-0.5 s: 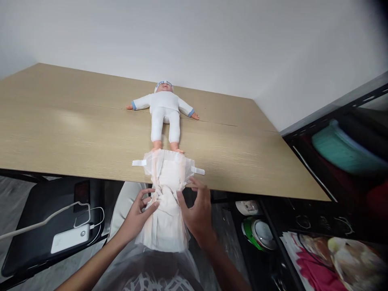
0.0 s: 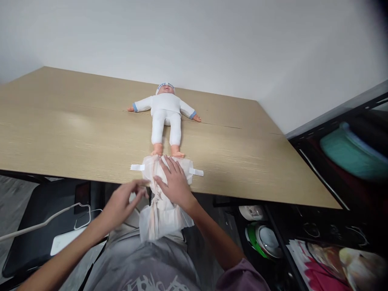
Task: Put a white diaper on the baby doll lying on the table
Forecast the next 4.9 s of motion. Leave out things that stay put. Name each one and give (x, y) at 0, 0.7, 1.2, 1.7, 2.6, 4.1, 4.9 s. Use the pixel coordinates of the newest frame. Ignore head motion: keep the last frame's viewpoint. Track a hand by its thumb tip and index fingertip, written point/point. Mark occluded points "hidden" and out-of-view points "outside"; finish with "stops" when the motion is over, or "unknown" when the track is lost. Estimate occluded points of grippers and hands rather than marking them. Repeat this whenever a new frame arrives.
white diaper: (166, 196) (166, 186) (167, 177) (166, 139) (164, 135) (165, 116) (165, 130)
baby doll in white outfit: (166, 112) (167, 111) (166, 102) (169, 102) (165, 110) (164, 124) (164, 124)
left hand: (145, 191)/(149, 184) (167, 147)/(177, 149) (186, 119)/(189, 108) (185, 105)/(186, 96) (147, 143)/(155, 136) (158, 101)/(158, 107) (182, 124)/(180, 121)
right hand: (156, 177)/(158, 159) (155, 178)/(157, 160) (153, 155)/(157, 140) (156, 118)/(159, 112) (185, 140)/(176, 137) (175, 104)/(178, 112) (185, 134)/(191, 136)

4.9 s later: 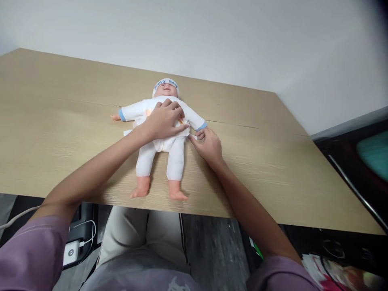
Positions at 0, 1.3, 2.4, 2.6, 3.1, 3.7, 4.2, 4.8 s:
white diaper: (165, 131) (163, 131) (158, 134) (160, 134) (162, 132) (154, 130) (163, 132) (163, 128)
left hand: (187, 126)/(184, 120) (183, 131)/(186, 110) (136, 120)/(127, 128) (148, 114)/(138, 123) (152, 113)/(149, 115) (141, 110)/(142, 114) (159, 151)/(151, 151) (160, 144)/(151, 146)
right hand: (189, 136)/(197, 138) (180, 134)/(173, 118) (144, 125)/(142, 115) (144, 126)/(143, 105) (153, 114)/(146, 104) (159, 122)/(162, 119) (170, 154)/(171, 155) (164, 146)/(166, 147)

